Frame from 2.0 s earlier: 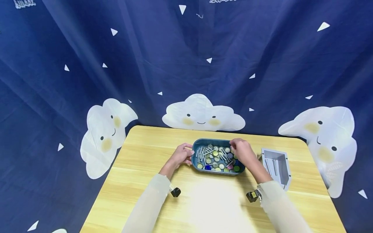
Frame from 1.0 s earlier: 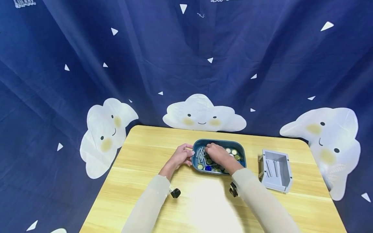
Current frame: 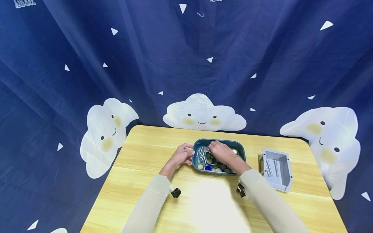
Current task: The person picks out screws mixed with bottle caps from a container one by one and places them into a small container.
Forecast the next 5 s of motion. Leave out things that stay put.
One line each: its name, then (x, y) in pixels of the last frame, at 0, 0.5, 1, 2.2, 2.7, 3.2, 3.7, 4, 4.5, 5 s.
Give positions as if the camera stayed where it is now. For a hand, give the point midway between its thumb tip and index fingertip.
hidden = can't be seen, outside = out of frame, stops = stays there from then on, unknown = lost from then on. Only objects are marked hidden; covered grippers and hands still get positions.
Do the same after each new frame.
silver screw: (208, 148) (219, 148) (229, 148) (265, 152) (273, 157) (274, 160) (270, 161) (269, 162) (269, 163) hidden
right hand: (211, 150) (222, 148) (232, 150) (268, 155) (275, 161) (276, 165) (276, 165) (275, 165) (275, 164) (277, 162)

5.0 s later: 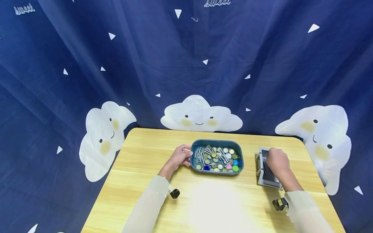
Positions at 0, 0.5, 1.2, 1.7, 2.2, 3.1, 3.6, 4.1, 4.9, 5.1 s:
silver screw: hidden hidden hidden hidden (224, 154) (225, 147) (233, 149) (255, 148) (267, 160) (265, 160)
right hand: (272, 160) (255, 148) (228, 152) (229, 153) (225, 154) (229, 152) (233, 153) (255, 151) (271, 166) (271, 166)

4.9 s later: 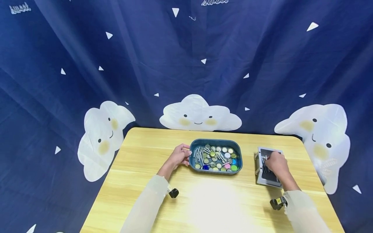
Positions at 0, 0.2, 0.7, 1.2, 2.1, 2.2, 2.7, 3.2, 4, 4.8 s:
silver screw: hidden hidden hidden hidden hidden hidden hidden (221, 154) (222, 153) (243, 151)
right hand: (269, 165) (270, 165) (269, 164) (269, 160) (229, 151) (225, 153) (224, 156) (223, 155) (224, 155) (244, 151)

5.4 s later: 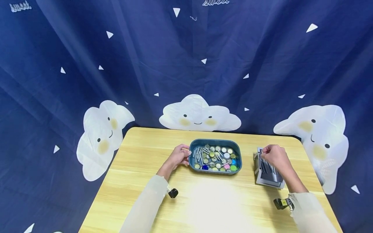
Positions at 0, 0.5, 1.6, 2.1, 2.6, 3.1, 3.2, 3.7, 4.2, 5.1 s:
silver screw: (262, 153) (266, 160) (263, 160) hidden hidden hidden hidden hidden hidden hidden
right hand: (264, 156) (269, 164) (268, 164) (269, 162) (263, 151) (240, 142) (236, 144) (220, 151) (218, 157) (221, 157)

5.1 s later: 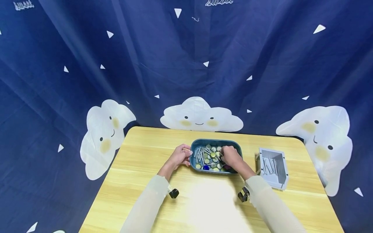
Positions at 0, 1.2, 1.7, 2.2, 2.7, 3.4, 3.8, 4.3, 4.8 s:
silver screw: (221, 154) (247, 151) (263, 154) (268, 158) (266, 159) hidden hidden hidden hidden
right hand: (223, 158) (247, 151) (265, 154) (270, 162) (272, 161) (271, 160) (266, 153) (242, 144) (223, 148)

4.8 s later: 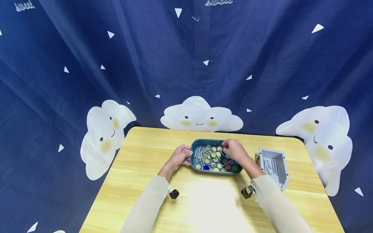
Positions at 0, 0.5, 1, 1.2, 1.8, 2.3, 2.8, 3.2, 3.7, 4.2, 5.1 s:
silver screw: hidden hidden hidden hidden (213, 154) (213, 154) (218, 154) (223, 154) (239, 151) (256, 150) (266, 161)
right hand: (223, 148) (218, 154) (216, 155) (216, 156) (214, 159) (214, 160) (220, 156) (226, 155) (240, 153) (257, 153) (269, 165)

